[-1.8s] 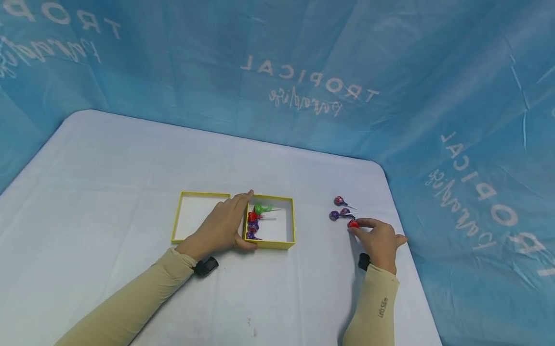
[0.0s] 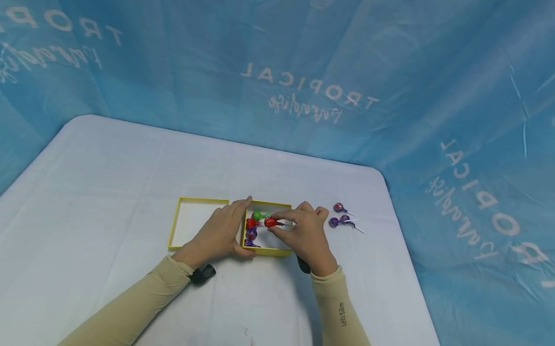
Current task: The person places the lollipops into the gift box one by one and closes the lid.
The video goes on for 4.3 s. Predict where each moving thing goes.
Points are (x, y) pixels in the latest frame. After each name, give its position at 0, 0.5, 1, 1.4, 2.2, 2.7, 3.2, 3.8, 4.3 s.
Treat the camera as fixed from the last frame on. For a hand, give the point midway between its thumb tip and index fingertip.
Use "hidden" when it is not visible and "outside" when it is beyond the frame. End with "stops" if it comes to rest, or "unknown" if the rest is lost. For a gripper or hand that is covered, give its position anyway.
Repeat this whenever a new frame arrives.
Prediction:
red lollipop: (271, 222) (263, 231) (262, 235) stops
right hand: (271, 224) (263, 234) (263, 237) (263, 239) (264, 239) (274, 224) (296, 212) (322, 210) (332, 215)

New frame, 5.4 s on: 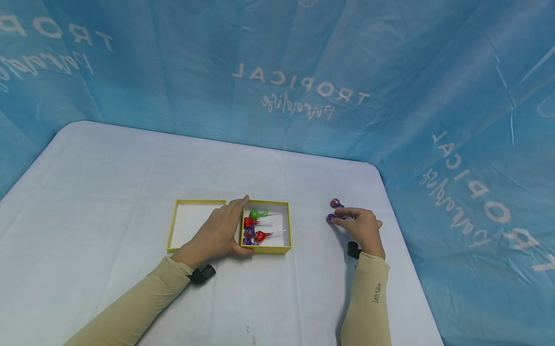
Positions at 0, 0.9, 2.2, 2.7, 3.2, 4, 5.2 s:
purple lollipop: (331, 218) (331, 218) (307, 208) (297, 207) (292, 206) (263, 218) (257, 226)
right hand: (336, 217) (335, 220) (308, 211) (299, 210) (294, 208) (265, 220) (263, 228)

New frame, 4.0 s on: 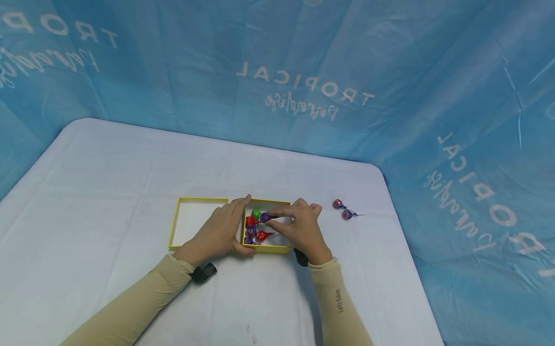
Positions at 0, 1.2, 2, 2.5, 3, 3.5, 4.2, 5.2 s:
right hand: (267, 220) (265, 228) (267, 225) (273, 221) (292, 212) (312, 208) (350, 210) (351, 216)

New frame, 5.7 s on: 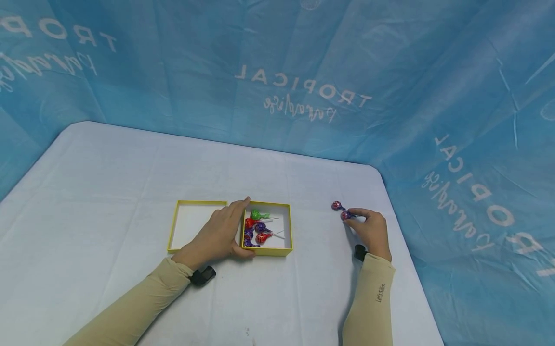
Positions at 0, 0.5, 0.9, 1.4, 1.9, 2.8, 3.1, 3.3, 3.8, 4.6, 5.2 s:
purple lollipop: (345, 216) (344, 215) (343, 206) (320, 203) (297, 203) (274, 212) (269, 213) (266, 214) (263, 216) stops
right hand: (348, 217) (347, 217) (346, 209) (321, 203) (297, 204) (274, 212) (269, 215) (266, 216) (262, 218) stops

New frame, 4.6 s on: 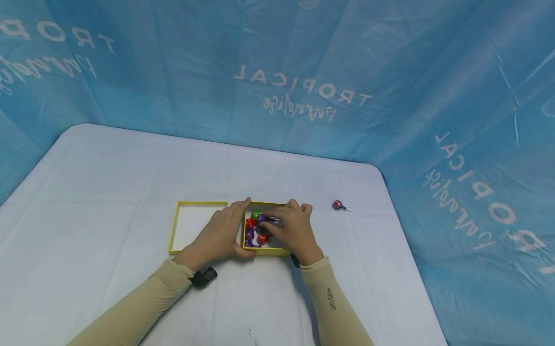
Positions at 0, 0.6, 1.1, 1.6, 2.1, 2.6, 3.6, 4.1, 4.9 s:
right hand: (262, 221) (263, 221) (263, 220) (264, 220) (270, 215) (283, 206) (335, 198) (338, 201) (340, 206)

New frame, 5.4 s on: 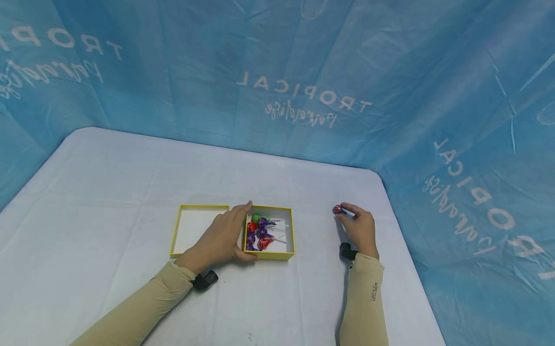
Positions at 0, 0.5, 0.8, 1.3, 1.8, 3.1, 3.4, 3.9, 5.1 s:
purple and red lollipop: (337, 210) (338, 208) (337, 210) (336, 210) (336, 208) (312, 202) (297, 205) (279, 214) (260, 234)
right hand: (341, 212) (341, 212) (340, 211) (340, 211) (339, 210) (314, 204) (299, 207) (281, 217) (262, 238)

